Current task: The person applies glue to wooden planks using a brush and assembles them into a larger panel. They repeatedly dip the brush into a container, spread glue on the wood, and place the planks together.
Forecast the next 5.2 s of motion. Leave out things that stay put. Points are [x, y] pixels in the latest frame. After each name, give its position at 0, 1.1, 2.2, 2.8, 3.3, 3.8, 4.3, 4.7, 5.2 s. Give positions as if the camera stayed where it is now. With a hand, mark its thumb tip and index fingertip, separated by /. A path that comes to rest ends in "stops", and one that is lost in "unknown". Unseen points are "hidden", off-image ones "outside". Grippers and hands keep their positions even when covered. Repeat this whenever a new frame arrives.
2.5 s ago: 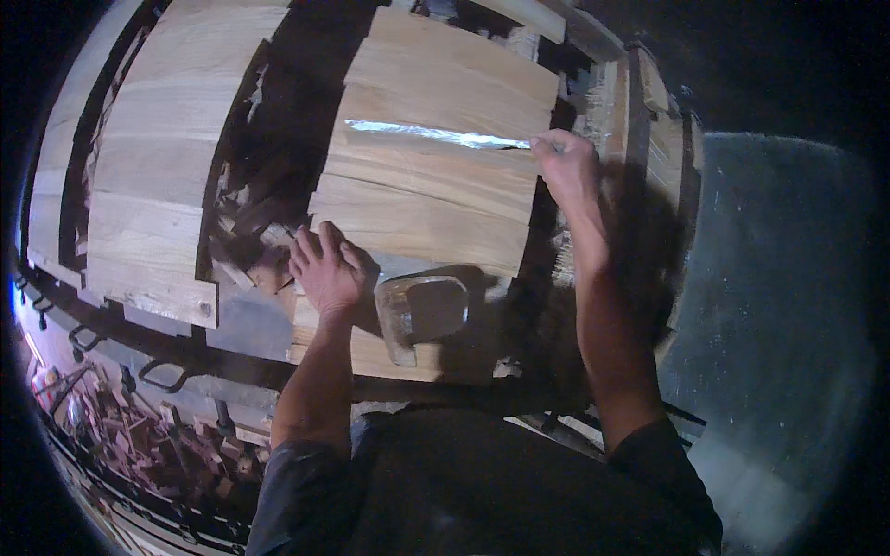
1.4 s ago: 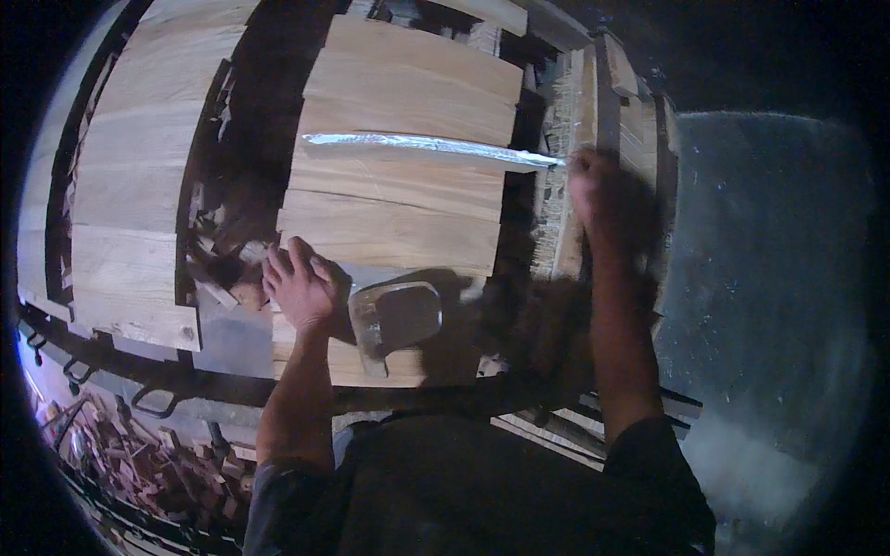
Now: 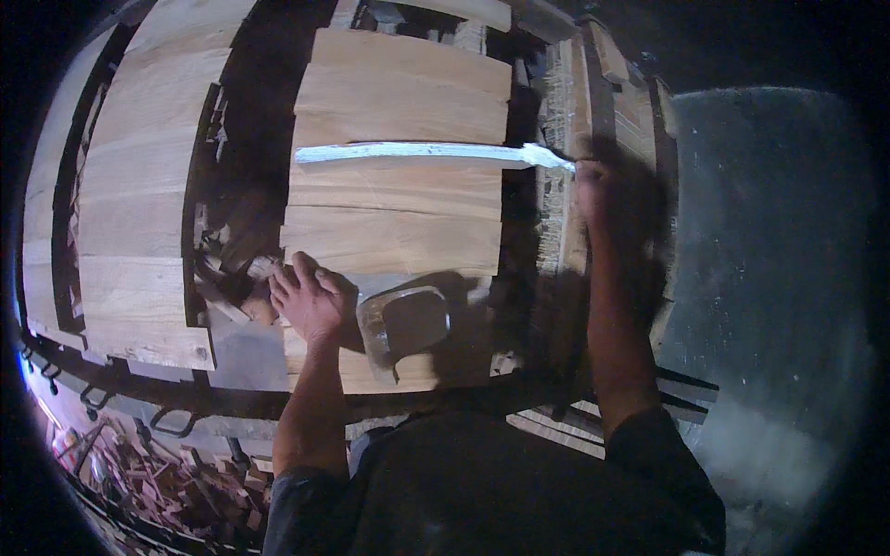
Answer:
glue brush: [555, 160] [394, 220] [444, 327] stops
pale wooden plank: [414, 156] [414, 156] [440, 86] [429, 25] [429, 16] [441, 16] stops
tan wooden plank: [410, 61] [410, 61] [410, 61] [410, 61] [410, 61] [410, 61] [409, 67] [434, 60] [398, 205]
left hand: [322, 274]/[298, 255] [322, 278]/[295, 258] [331, 103]/[305, 84] [343, 48]/[317, 24] [339, 45]/[319, 17] [344, 42]/[327, 11] [311, 45]/[292, 33] [303, 63]/[285, 35] [276, 209]/[283, 196]
right hand: [578, 161]/[580, 163] [433, 221]/[432, 222] [521, 117]/[525, 118] [493, 69]/[510, 67] [489, 59]/[516, 49] [487, 56]/[512, 50] [496, 63]/[511, 73] [543, 81]/[545, 71] [510, 227]/[513, 203]

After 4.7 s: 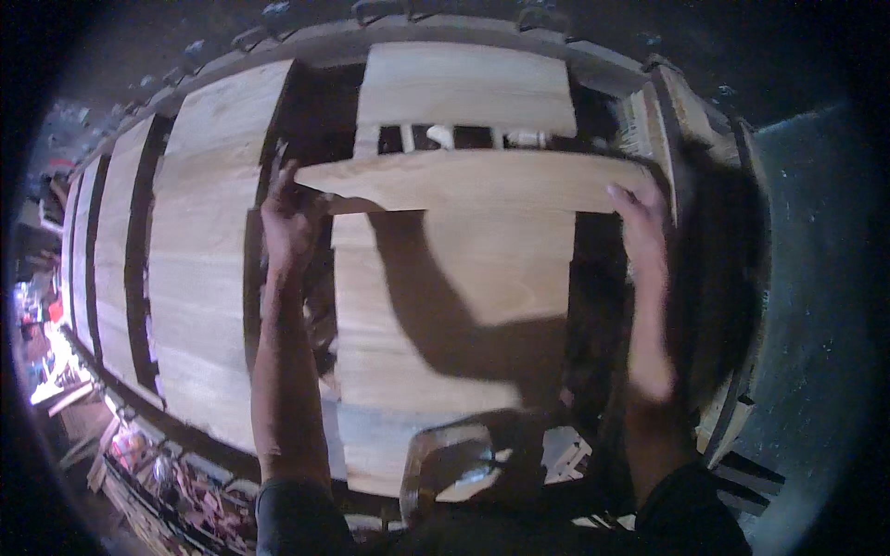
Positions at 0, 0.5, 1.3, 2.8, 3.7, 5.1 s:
tan wooden plank: [470, 181] [453, 341] [458, 363] [447, 307] [444, 355] [338, 479]
left hand: [324, 199]/[300, 165] [328, 347]/[335, 333] [341, 369]/[344, 351] [342, 324]/[330, 289] [314, 441]/[280, 381] [261, 527]/[241, 545]
right hand: [612, 184]/[615, 164] [578, 353]/[583, 327] [477, 485]/[475, 467] [490, 483]/[486, 472] [510, 359]/[509, 330] outside

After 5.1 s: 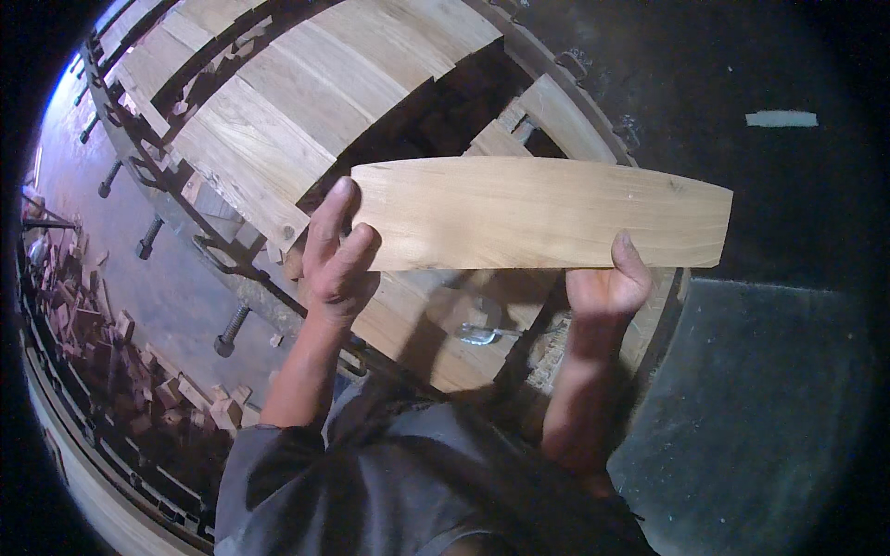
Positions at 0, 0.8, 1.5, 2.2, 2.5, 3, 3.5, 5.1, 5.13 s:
glue brush: [494, 334] [494, 334] [494, 334] [493, 335] [493, 340] [512, 354] [510, 226] [583, 285] [583, 284]
tan wooden plank: [535, 213] [534, 221] [493, 241] [498, 234] stops
left hand: [376, 234]/[367, 225] [382, 244]/[361, 210] [412, 203]/[408, 198] [397, 244]/[380, 221] [400, 262]/[387, 241] stops
right hand: [625, 232]/[623, 192] [590, 246]/[591, 199] [543, 294]/[539, 291] [501, 349]/[498, 336] [513, 351]/[506, 342] [538, 359]/[535, 355] [539, 244]/[535, 240] [604, 294]/[606, 290] [606, 294]/[608, 289]

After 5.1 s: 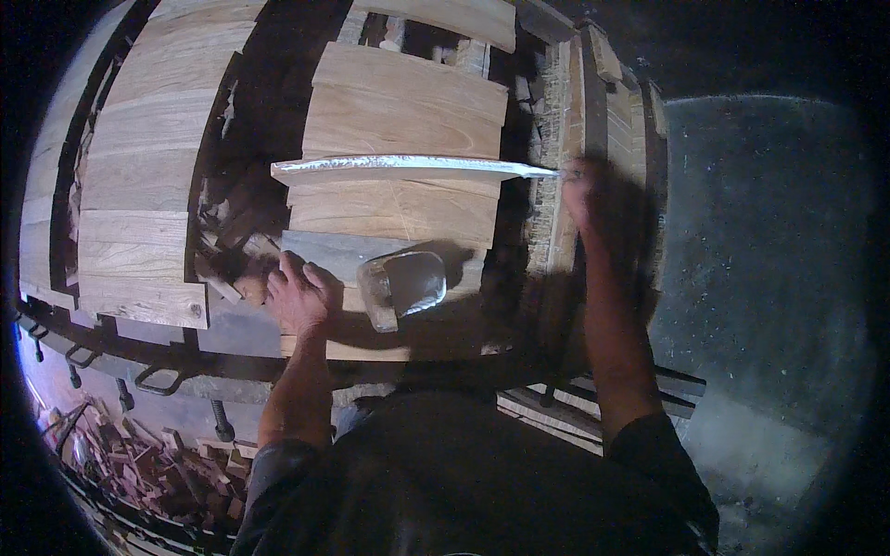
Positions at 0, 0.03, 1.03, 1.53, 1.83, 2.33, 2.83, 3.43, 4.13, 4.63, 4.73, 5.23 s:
glue brush: [533, 171] [531, 170] [256, 157] [454, 164] [566, 179] [374, 155] [329, 152] [504, 250] [445, 287] stops
tan wooden plank: [398, 171] [398, 171] [398, 171] [398, 171] [398, 171] [398, 171] [398, 171] [398, 171] [400, 168] [431, 40] [421, 45] [422, 46]
left hand: [308, 268]/[282, 253] [308, 268]/[282, 253] [312, 267]/[287, 252] [311, 269]/[285, 254] [311, 267]/[286, 253] [310, 269]/[287, 257] [312, 269]/[287, 255] [300, 270]/[272, 255] [300, 177]/[279, 160] [352, 28]/[334, 14] [341, 42]/[323, 26] [352, 34]/[323, 21]
right hand: [564, 171]/[564, 164] [565, 170]/[566, 163] [275, 147]/[280, 142] [484, 160]/[488, 159] [576, 175]/[582, 175] [399, 152]/[402, 148] [359, 150]/[363, 145] [528, 255]/[529, 251] [492, 181]/[501, 171] [501, 77]/[508, 80] [490, 82]/[499, 83] [493, 80]/[510, 77]

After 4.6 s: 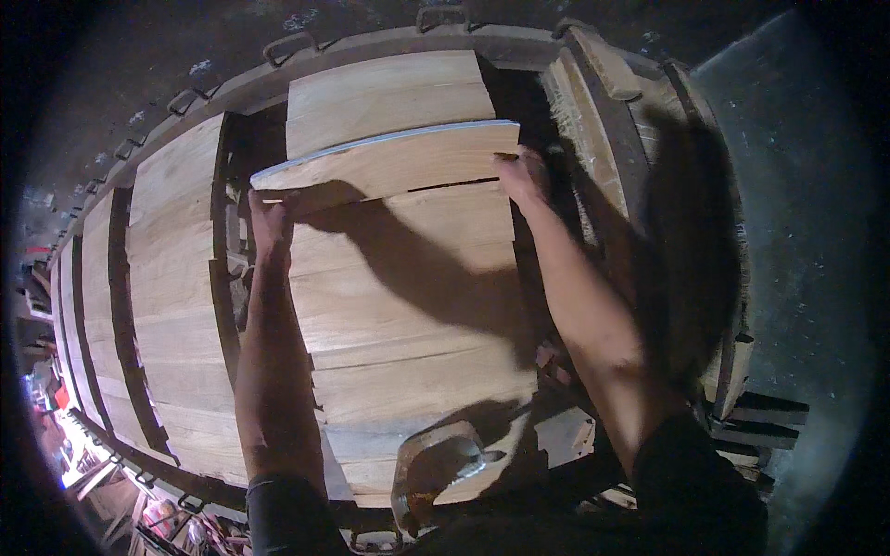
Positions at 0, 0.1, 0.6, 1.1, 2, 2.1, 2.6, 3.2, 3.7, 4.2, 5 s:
light wooden plank with grain: [400, 220] [400, 220] [400, 220] [400, 220] [400, 220] [404, 225] [378, 244] [415, 356] [417, 345] [425, 353] [420, 347]
left hand: [292, 198]/[272, 183] [299, 206]/[275, 192] [301, 196]/[268, 191] [301, 204]/[266, 193] [301, 202]/[272, 195] [295, 209]/[277, 198] [267, 266]/[248, 243] [314, 375]/[296, 342] [316, 467]/[303, 443] [339, 463]/[322, 439] [344, 421]/[315, 403]
right hand: [492, 159]/[504, 154] [484, 167]/[497, 160] [488, 160]/[507, 144] [483, 159]/[509, 141] [483, 160]/[514, 145] [487, 168]/[514, 158] [527, 223]/[536, 208] [550, 339]/[552, 313] [555, 340]/[546, 321] [573, 345]/[567, 314] [630, 468]/[636, 457]

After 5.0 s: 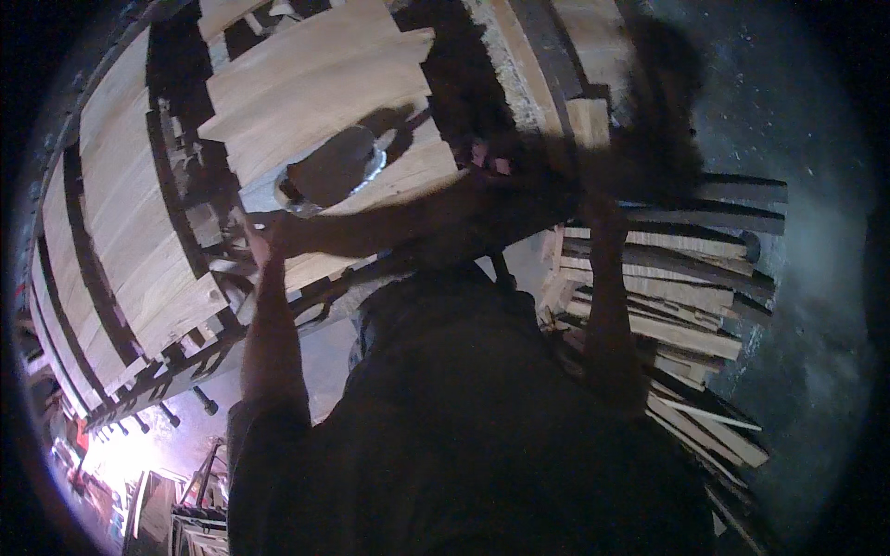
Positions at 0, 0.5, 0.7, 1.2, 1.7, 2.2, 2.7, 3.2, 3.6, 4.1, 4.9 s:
glue brush: [380, 150] [380, 150] [378, 169] [372, 174] [372, 172] [442, 157] [263, 80] [241, 92] [343, 50] [466, 32] [232, 98]
left hand: [276, 215]/[250, 210] [270, 194]/[250, 209] stops
right hand: [586, 203]/[591, 193] [430, 160]/[417, 131] [405, 165]/[386, 153] [392, 182]/[390, 164] [399, 162]/[389, 161] [468, 136]/[470, 141] [297, 47]/[304, 52] [260, 64]/[278, 64] [369, 29]/[384, 29] [490, 16]/[501, 19] [238, 80]/[251, 66]

